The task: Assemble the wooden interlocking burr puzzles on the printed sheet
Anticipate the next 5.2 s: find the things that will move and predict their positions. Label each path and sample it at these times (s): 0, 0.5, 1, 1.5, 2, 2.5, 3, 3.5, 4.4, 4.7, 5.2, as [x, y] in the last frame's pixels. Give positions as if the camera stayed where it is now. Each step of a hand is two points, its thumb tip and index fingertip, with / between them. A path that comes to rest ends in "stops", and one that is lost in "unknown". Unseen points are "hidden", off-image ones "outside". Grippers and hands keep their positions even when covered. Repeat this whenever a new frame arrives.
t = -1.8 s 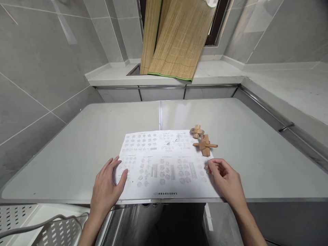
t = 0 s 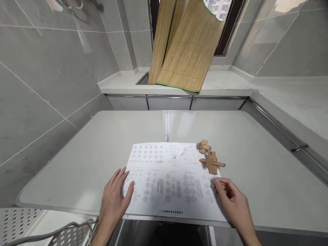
small light wooden block burr puzzle: [204, 147] [204, 147] [196, 147] [157, 182] [157, 196] [151, 184] [152, 180] [152, 175] [143, 177] stops
left hand: [133, 184]/[129, 172] [131, 185]/[128, 173] [129, 186]/[128, 176] [159, 193]/[159, 172] [160, 222]/[161, 188] [156, 198]/[151, 177] [156, 194]/[150, 175] [152, 184]/[142, 168] [128, 183]/[125, 187] [140, 188]/[132, 190] [152, 186]/[145, 167]
right hand: [215, 182]/[215, 185] [220, 152]/[222, 153] [201, 147]/[201, 148] [159, 188]/[162, 182] [159, 205]/[158, 204] [156, 188]/[157, 182] [157, 184]/[157, 178] [159, 181]/[160, 174] [151, 183]/[155, 183] [149, 179]/[154, 182] [184, 190]/[184, 187]

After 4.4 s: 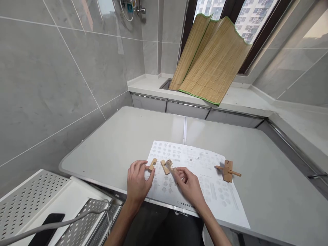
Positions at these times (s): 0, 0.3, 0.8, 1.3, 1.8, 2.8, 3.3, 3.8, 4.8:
small light wooden block burr puzzle: [166, 166] [164, 167] [165, 167] [155, 147] [153, 145] stops
brown wooden slotted cross puzzle: [228, 171] [228, 171] [228, 171] [228, 171] [228, 171] [228, 171] [228, 166] [225, 166] [198, 172]
left hand: [153, 169]/[149, 171] [161, 175]/[155, 175] [171, 176]/[167, 159] [161, 151]/[157, 142] [169, 159]/[167, 150] [181, 176]/[176, 183] [181, 176]/[176, 182] [181, 176]/[176, 181] [196, 178]/[196, 177]
right hand: [174, 171]/[175, 173] [170, 169]/[174, 173] [202, 184]/[200, 183] [211, 186]/[208, 186] [212, 185]/[208, 187] [214, 182]/[209, 184] [228, 170]/[225, 165] [221, 168]/[218, 170] [206, 179]/[204, 191]

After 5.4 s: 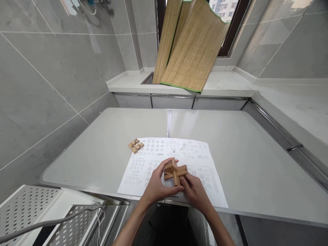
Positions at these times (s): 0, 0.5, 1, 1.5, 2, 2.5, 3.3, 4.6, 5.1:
brown wooden slotted cross puzzle: [175, 172] [177, 173] [179, 174] [181, 174] [186, 166] [185, 165] [171, 180] [153, 168] [148, 165]
flat notched wooden puzzle piece: hidden hidden hidden hidden [183, 181] [147, 157] [144, 161] stops
left hand: [182, 189]/[175, 159] [184, 190]/[176, 160] [186, 192]/[179, 160] [187, 195]/[183, 162] [185, 186]/[186, 184] [148, 158]/[149, 157] [162, 174]/[162, 185] [134, 158]/[135, 158] [134, 161]/[135, 159]
right hand: [180, 176]/[179, 185] [191, 168]/[184, 173] [189, 169]/[190, 182] [188, 170]/[189, 183] [194, 167]/[193, 180] [193, 167]/[194, 180] [179, 173]/[177, 186] [150, 167]/[160, 161] [163, 181]/[163, 179]

